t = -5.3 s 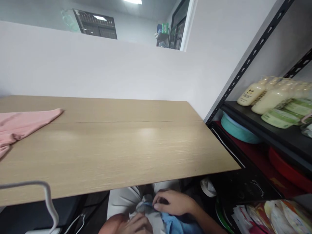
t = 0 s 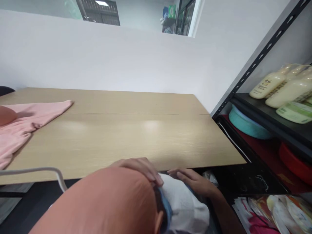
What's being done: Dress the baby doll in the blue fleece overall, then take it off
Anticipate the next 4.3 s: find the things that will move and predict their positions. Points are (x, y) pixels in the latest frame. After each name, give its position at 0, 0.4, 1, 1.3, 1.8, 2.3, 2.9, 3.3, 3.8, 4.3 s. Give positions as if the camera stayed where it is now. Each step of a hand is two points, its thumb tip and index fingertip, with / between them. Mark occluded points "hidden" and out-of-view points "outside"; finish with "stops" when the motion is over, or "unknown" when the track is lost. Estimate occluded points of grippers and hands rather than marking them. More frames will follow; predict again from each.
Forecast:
baby doll in white outfit: (151, 205) (150, 171) (151, 150) (151, 145) (151, 137) (150, 131) stops
right hand: (176, 175)/(168, 175) (169, 174)/(174, 148) (164, 136)/(165, 132) (161, 128)/(162, 127) (164, 122)/(166, 120) (166, 125)/(169, 119) stops

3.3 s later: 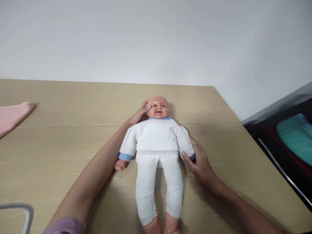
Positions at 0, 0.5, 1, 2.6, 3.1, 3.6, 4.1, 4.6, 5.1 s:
baby doll in white outfit: (157, 153) (157, 154) (157, 154) (161, 164) stops
blue fleece overall: hidden hidden hidden hidden (195, 230) (193, 226) outside outside (234, 215)
right hand: (183, 152)/(186, 138) (183, 153)/(186, 139) (183, 152)/(186, 138) (215, 225)/(216, 230) outside outside outside unknown

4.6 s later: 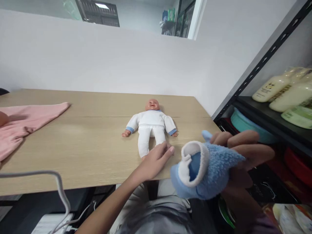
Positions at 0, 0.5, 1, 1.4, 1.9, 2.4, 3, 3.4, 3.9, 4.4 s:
blue fleece overall: (182, 175) (181, 135) (160, 109) (154, 112) (153, 110) (153, 112) (155, 121) (151, 120) (155, 122) (157, 118)
left hand: (172, 150)/(169, 160) (170, 114)/(170, 113) (163, 96)/(159, 98) (149, 86)/(147, 92) (157, 91)/(149, 98) (151, 89)/(148, 93) (151, 110)/(151, 106) (147, 111)/(147, 108) (148, 108)/(149, 110) (145, 110)/(142, 113)

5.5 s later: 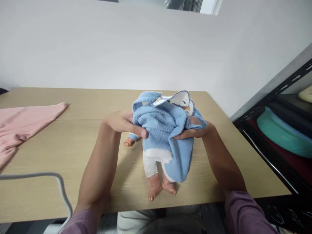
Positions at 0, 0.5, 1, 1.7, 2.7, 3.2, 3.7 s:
blue fleece overall: (167, 131) (170, 122) (172, 119) (165, 190) (158, 192) (159, 190) (158, 182)
right hand: (171, 141)/(165, 124) (173, 122)/(163, 110) (167, 134)/(163, 120) (168, 184)/(165, 177) (164, 194)/(160, 170) (159, 193)/(160, 178) (160, 186)/(163, 173)

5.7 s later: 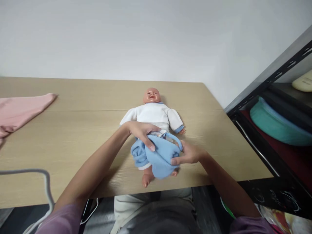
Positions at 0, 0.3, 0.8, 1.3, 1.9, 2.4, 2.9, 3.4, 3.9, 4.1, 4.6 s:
blue fleece overall: (157, 154) (160, 150) (163, 153) (162, 150) (165, 164) (168, 165) (164, 158) (160, 156) (157, 155) (157, 155) (157, 151)
left hand: (151, 154)/(163, 146) (155, 152)/(159, 149) (151, 164)/(157, 155) (159, 151)/(163, 147) (167, 159)/(168, 153) (167, 167)/(169, 151) (164, 162)/(170, 145) (162, 162)/(160, 153) (158, 157)/(162, 151) (158, 155)/(161, 150) (153, 146)/(152, 137)
right hand: (171, 163)/(164, 149) (174, 144)/(166, 142) (176, 148)/(166, 145) unknown

